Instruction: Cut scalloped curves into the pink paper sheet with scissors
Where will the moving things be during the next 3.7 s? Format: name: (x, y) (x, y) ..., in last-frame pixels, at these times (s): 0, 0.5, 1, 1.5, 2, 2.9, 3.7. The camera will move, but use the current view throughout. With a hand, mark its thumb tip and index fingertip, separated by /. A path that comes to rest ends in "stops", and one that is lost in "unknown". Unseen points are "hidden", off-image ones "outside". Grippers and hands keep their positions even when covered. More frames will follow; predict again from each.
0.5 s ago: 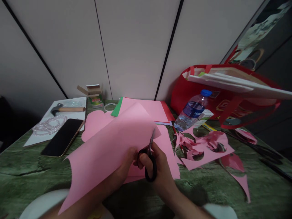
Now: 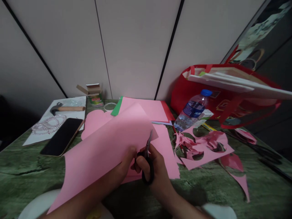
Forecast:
large pink paper sheet: (109, 147) (108, 144) (109, 139) (110, 140) (109, 141) (109, 141) (103, 145)
left hand: (137, 145)/(136, 170) (135, 143)/(136, 168) (136, 144)/(138, 151) (138, 144)/(138, 165) (137, 144)/(139, 165) (134, 144)/(136, 162) (135, 142)/(137, 162)
right hand: (136, 155)/(141, 157) (133, 159)/(137, 158) (135, 156)/(143, 151) (136, 156)/(143, 152) (137, 156)/(142, 151) (136, 158)/(143, 151) (132, 160)/(139, 152)

